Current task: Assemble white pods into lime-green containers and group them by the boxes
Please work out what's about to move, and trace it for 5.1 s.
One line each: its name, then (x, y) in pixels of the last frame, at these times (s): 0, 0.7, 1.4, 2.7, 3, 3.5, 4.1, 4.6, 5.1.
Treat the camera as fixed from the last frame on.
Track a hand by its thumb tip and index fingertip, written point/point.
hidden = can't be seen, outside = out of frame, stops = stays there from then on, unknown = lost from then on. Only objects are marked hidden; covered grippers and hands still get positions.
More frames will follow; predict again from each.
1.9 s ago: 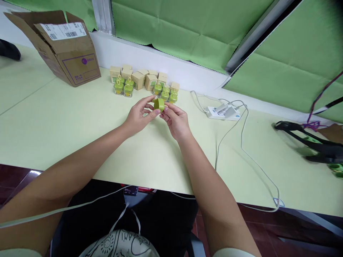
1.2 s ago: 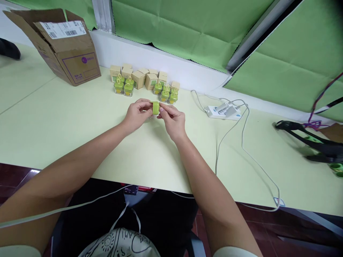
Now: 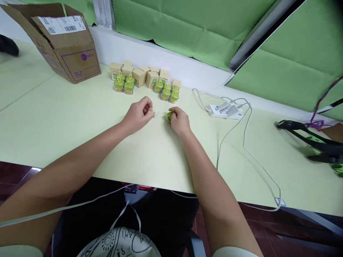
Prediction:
left hand: (152, 112)/(150, 111) (153, 110)/(154, 110) (157, 109)/(158, 108) (162, 113)/(156, 109) (163, 112)/(155, 109) (163, 112)/(155, 109) (159, 110)/(153, 107) (153, 107)/(151, 104) (155, 114)/(157, 113)
right hand: (172, 114)/(168, 111) (169, 107)/(167, 105) (158, 107)/(161, 110) (159, 106)/(160, 111) (158, 106)/(157, 109) (157, 105)/(158, 113) (152, 102)/(157, 110) (164, 101)/(171, 107) (193, 104)/(198, 109)

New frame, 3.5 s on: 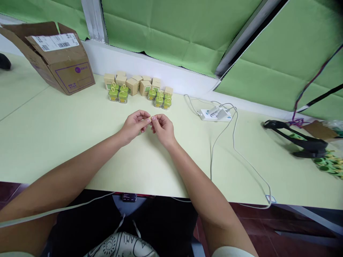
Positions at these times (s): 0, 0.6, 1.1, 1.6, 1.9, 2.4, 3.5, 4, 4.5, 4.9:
lime-green container lid: (161, 128) (161, 128) (161, 128) (161, 128) (159, 130) (156, 132) (153, 127) (153, 125) (154, 124) (155, 122)
small yellow hanging loop: (151, 118) (149, 117) hidden hidden hidden hidden (158, 122) hidden hidden hidden
left hand: (156, 122)/(149, 118) (153, 119)/(147, 116) (147, 116)/(144, 114) (149, 122)/(150, 121) (152, 128)/(156, 129) (158, 117)/(163, 129) (157, 115)/(155, 125) (156, 116)/(156, 121) (156, 119)/(159, 115) (155, 121)/(161, 114)
right hand: (150, 115)/(152, 121) (146, 112)/(150, 118) (157, 110)/(164, 115) (184, 111)/(189, 115) (169, 120)/(172, 124) (158, 119)/(162, 125) (157, 118)/(157, 120) (156, 121)/(155, 122) (155, 124)/(151, 123) (154, 124)/(151, 124)

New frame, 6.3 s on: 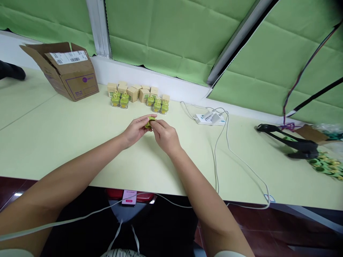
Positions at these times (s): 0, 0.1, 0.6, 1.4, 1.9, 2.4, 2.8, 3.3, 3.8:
left hand: (151, 118)/(156, 116) (152, 118)/(156, 116) (151, 117)/(156, 116) (152, 117)/(157, 115) (150, 115)/(156, 113) (151, 116)/(157, 114) (153, 117)/(158, 115) (155, 121)/(161, 121) (153, 122)/(153, 123)
right hand: (155, 126)/(148, 124) (155, 126)/(148, 124) (154, 125)/(148, 124) (153, 125)/(149, 125) (154, 125)/(147, 121) (152, 126)/(146, 122) (155, 124)/(150, 123) (157, 124)/(157, 121) (151, 127)/(154, 121)

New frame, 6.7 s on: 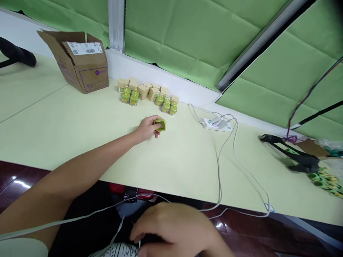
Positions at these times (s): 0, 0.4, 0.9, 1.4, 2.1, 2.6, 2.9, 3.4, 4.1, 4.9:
lime-green container lid: (160, 125) (156, 121) (146, 111) (145, 110) (154, 114) (158, 115) stops
white pod: hidden hidden (155, 123) (164, 118) (165, 115) (162, 117) stops
left hand: (162, 126)/(163, 124) (156, 122)/(158, 118) (148, 110)/(147, 109) (143, 99)/(147, 108) (157, 107)/(152, 112) (160, 110)/(153, 114) (162, 114)/(157, 112) stops

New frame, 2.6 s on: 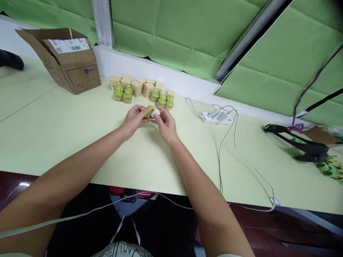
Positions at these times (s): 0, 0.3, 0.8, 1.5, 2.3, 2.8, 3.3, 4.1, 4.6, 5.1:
lime-green container lid: (151, 111) (151, 112) (150, 112) (149, 113) (150, 113) (150, 113) (149, 114) (157, 113) (158, 115) (159, 116)
left hand: (152, 106)/(146, 110) (154, 110)/(150, 108) (154, 108)/(150, 108) (154, 108)/(150, 110) (153, 108)/(150, 108) (152, 107)/(150, 108) (154, 108)/(151, 110) (161, 115)/(155, 111) (146, 99)/(148, 111) (136, 111)/(144, 111)

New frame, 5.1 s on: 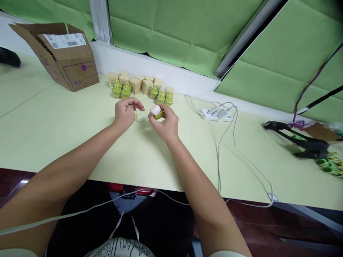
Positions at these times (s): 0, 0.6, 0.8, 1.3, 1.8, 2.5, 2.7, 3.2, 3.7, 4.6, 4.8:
lime-green container lid: (157, 113) (159, 113) (159, 112) (157, 113) (153, 119) (153, 118) (152, 119) (152, 118) (150, 113) stops
white pod: (155, 110) (156, 110) (155, 111) (152, 114) (149, 117) (149, 116) hidden hidden hidden hidden hidden
small yellow hanging loop: hidden (165, 117) (164, 117) (161, 119) (158, 122) (159, 121) (158, 122) (158, 121) (156, 114) stops
left hand: (134, 107)/(142, 108) (131, 104)/(137, 101) (139, 110)/(139, 99) (143, 119)/(146, 109) (143, 119)/(153, 110) (144, 119)/(153, 110) (144, 121)/(155, 112) (145, 121)/(154, 112) (144, 118)/(151, 108) (149, 122)/(151, 112) (149, 122)/(151, 112)
right hand: (149, 115)/(155, 107) (148, 114)/(157, 110) (149, 114)/(156, 110) (151, 111)/(154, 111) (150, 110)/(151, 115) (153, 108)/(150, 116) (152, 107)/(149, 117) (155, 104)/(150, 119) (151, 110)/(156, 116) stops

